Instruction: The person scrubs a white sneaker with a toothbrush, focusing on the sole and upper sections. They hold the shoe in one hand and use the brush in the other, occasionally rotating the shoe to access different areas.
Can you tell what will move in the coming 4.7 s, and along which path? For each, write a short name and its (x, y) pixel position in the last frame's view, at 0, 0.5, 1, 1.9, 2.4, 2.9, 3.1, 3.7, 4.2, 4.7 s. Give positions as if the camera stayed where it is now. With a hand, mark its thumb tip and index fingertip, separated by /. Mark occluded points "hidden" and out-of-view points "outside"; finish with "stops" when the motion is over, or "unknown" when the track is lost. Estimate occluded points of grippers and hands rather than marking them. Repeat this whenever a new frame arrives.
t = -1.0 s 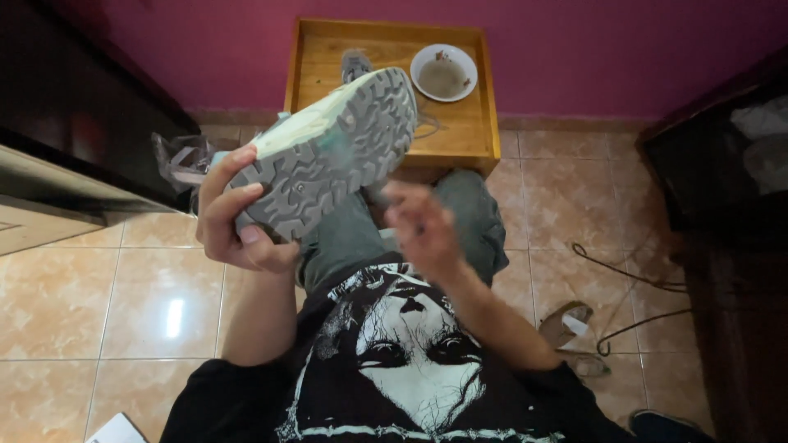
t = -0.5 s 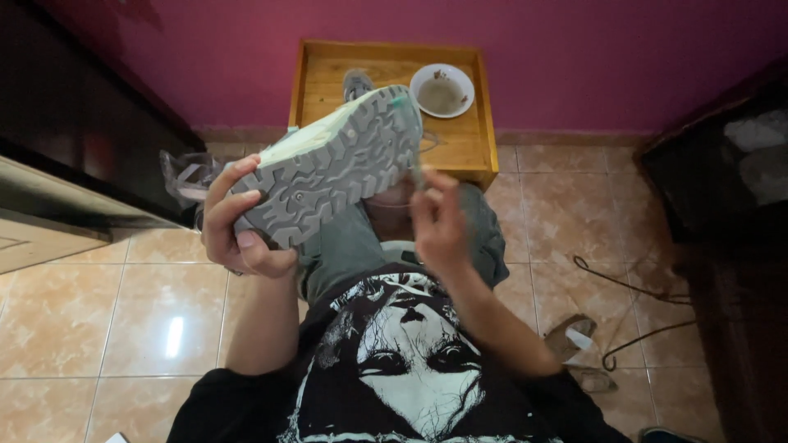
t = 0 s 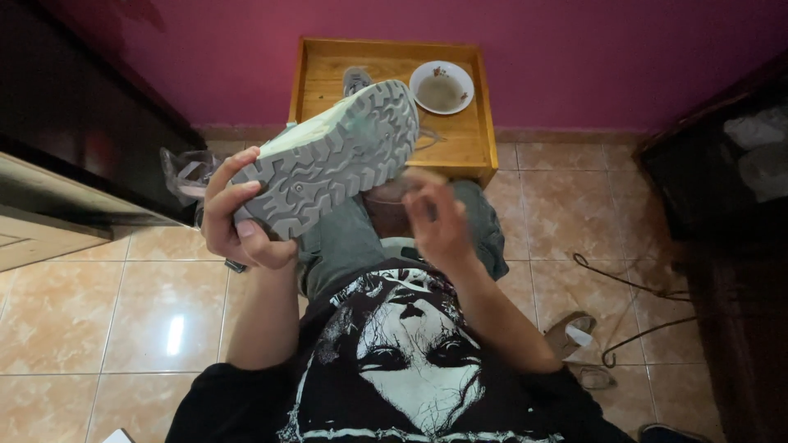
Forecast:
white sneaker with gray sole: (326, 160) (324, 161) (317, 157) (319, 164) (322, 165) (321, 163) (316, 163) (343, 155) (331, 160) (330, 155)
green toothbrush: (388, 160) (358, 191) (411, 140) (372, 178) (403, 159) (381, 175) (415, 147) (431, 133) (426, 142) (377, 175)
left hand: (250, 224)/(261, 190) (244, 226)/(255, 189) (236, 229)/(247, 192) (233, 230)/(246, 198) (233, 232)/(248, 200) (242, 230)/(258, 198) (236, 229)/(251, 197) (269, 202)/(281, 182) (259, 216)/(276, 188) (261, 205)/(277, 179)
right hand: (408, 201)/(405, 188) (391, 216)/(389, 209) (422, 190)/(419, 172) (410, 207)/(403, 193) (420, 200)/(412, 182) (410, 204)/(404, 185) (433, 187)/(426, 171) (430, 182)/(430, 173) (436, 181)/(431, 163) (400, 202)/(397, 183)

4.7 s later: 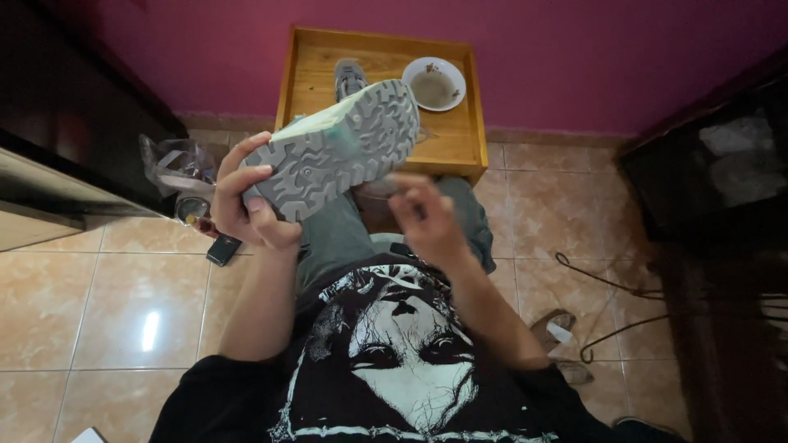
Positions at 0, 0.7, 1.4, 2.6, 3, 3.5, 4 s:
green toothbrush: (373, 171) (414, 141) (430, 141) (446, 134) (410, 154) (397, 152) (425, 132)
left hand: (258, 200)/(273, 172) (244, 204)/(258, 178) (214, 198)/(228, 178) (203, 194)/(217, 175) (239, 193)/(249, 177) (242, 196)/(250, 177) (226, 202)/(232, 182)
right hand: (396, 199)/(393, 180) (430, 181)/(426, 158) (448, 178)/(442, 156) (463, 176)/(457, 152) (423, 195)/(413, 172) (415, 192)/(411, 189) (437, 179)/(433, 154)

